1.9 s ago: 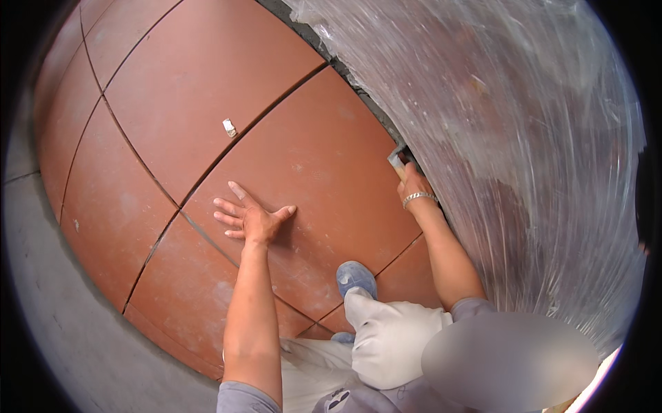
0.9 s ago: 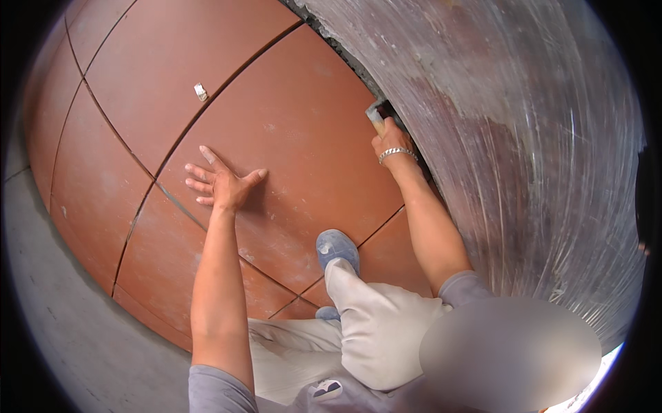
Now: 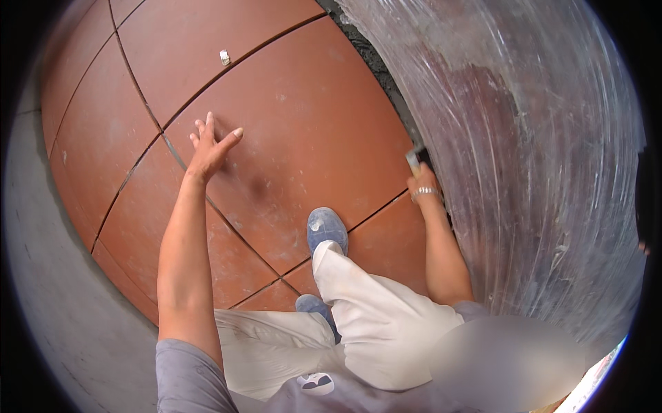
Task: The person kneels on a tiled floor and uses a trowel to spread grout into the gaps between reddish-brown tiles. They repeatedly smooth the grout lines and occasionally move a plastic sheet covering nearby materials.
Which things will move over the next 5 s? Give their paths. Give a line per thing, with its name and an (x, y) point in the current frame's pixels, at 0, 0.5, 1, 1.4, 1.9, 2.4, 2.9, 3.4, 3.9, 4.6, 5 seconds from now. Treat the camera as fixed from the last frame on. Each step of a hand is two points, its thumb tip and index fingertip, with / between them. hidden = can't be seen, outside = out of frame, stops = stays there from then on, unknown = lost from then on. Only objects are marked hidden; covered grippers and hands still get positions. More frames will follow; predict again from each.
metal trowel with wooden handle: (414, 153) (405, 132) (418, 156) (418, 161) (432, 180) (435, 179) (439, 191) (387, 96) (372, 68) (338, 27) (283, 8)
left hand: (240, 134)/(207, 118) (185, 214)/(162, 197) stops
right hand: (413, 177)/(420, 168) (411, 168)/(413, 163) (417, 183)/(424, 173) (417, 186)/(424, 177) (430, 205)/(435, 196) (432, 205)/(438, 193) (437, 216)/(442, 210) (387, 127)/(395, 118) (375, 95)/(383, 86) (340, 50)/(350, 42) (285, 40)/(296, 31)

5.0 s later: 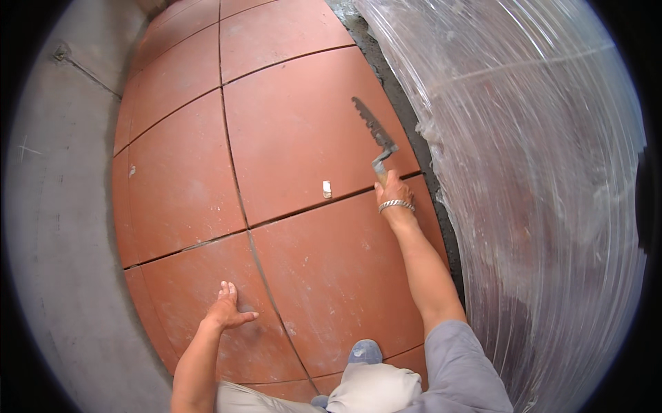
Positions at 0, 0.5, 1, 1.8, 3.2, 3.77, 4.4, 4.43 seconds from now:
metal trowel with wooden handle: (386, 152) (367, 165) (368, 170) (397, 49) (379, 84) (413, 167) (406, 149) (405, 148)
left hand: (256, 319)/(228, 285) (258, 317)/(229, 288) (210, 174)/(199, 144) (257, 140)/(256, 115) (244, 138)/(244, 115) stops
right hand: (380, 185)/(391, 180) (360, 191)/(374, 186) (361, 197)/(376, 190) (404, 80)/(425, 80) (378, 96)/(383, 93) (410, 180)/(417, 177) (400, 160)/(408, 155) (400, 160)/(408, 155)

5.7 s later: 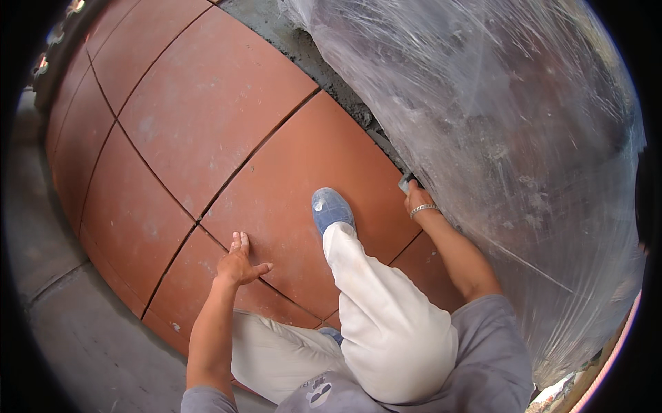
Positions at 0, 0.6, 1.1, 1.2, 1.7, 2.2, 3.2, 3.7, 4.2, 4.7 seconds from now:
metal trowel with wooden handle: (405, 179) (377, 147) (375, 145) (377, 143) (360, 113) (335, 105) (423, 213) (435, 233) (403, 176) (400, 184)
right hand: (407, 191)/(411, 182) (382, 161)/(384, 150) (380, 160)/(383, 150) (378, 155)/(382, 144) (367, 127)/(372, 112) (348, 124)/(351, 111) (446, 227)/(439, 220) (439, 237)/(443, 234) (402, 191)/(409, 180) (406, 201)/(409, 191)

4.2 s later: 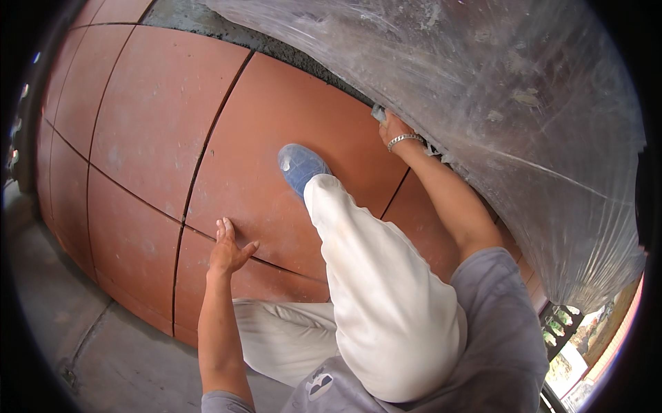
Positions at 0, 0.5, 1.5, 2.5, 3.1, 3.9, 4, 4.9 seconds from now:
metal trowel with wooden handle: (378, 110) (377, 119) (380, 118) (413, 143) (396, 125) (400, 131) (410, 139) (392, 128)
right hand: (381, 127)/(387, 112) (389, 136)/(390, 125) (394, 143)/(396, 128) (409, 154)/(413, 135) (397, 141)/(403, 128) (407, 152)/(412, 138) (406, 153)/(412, 136) (401, 156)/(407, 138)

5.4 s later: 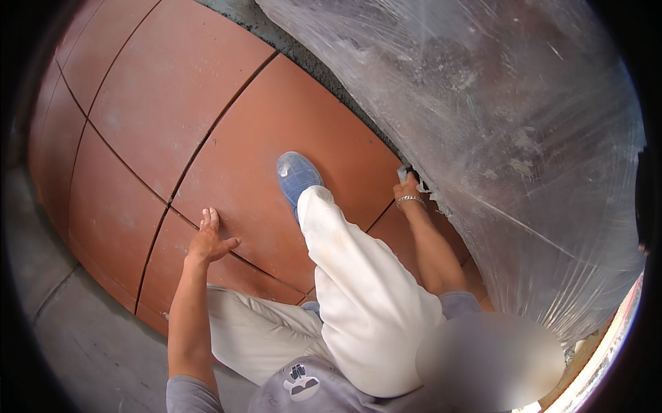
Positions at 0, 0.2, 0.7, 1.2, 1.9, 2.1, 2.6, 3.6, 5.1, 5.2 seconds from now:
metal trowel with wooden handle: (403, 170) (384, 151) (401, 169) (402, 173) (351, 112) (318, 90) (403, 168) (289, 62) (382, 159) (349, 134)
right hand: (390, 179)/(400, 162) (386, 176)/(393, 162) (389, 176)/(399, 169) (398, 188)/(409, 176) (346, 127)/(358, 118) (318, 106)/(331, 98) (393, 177)/(404, 172) (283, 80)/(300, 72) (376, 180)/(386, 174) (346, 157)/(357, 146)

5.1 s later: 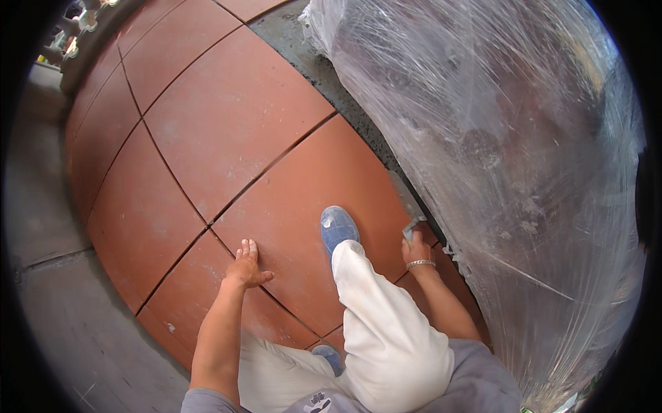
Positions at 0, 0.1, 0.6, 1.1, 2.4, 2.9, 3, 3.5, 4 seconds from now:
metal trowel with wooden handle: (413, 223) (387, 197) (289, 56) (261, 31) (351, 131) (363, 150) (363, 151) (345, 136) (354, 134)
left hand: (271, 277)/(249, 241) (271, 277)/(250, 241) (238, 193)/(218, 173) (240, 176)/(217, 152) (233, 174)/(215, 148) (232, 175)/(215, 149) (233, 177)/(215, 151) (233, 176)/(214, 149) (232, 170)/(213, 148)
right hand: (404, 242)/(414, 237) (382, 217)/(393, 209) (293, 77)/(299, 69) (267, 47)/(273, 42) (350, 135)/(361, 140) (367, 160)/(373, 156) (371, 163)/(377, 157) (355, 154)/(357, 146) (357, 129)/(361, 127)

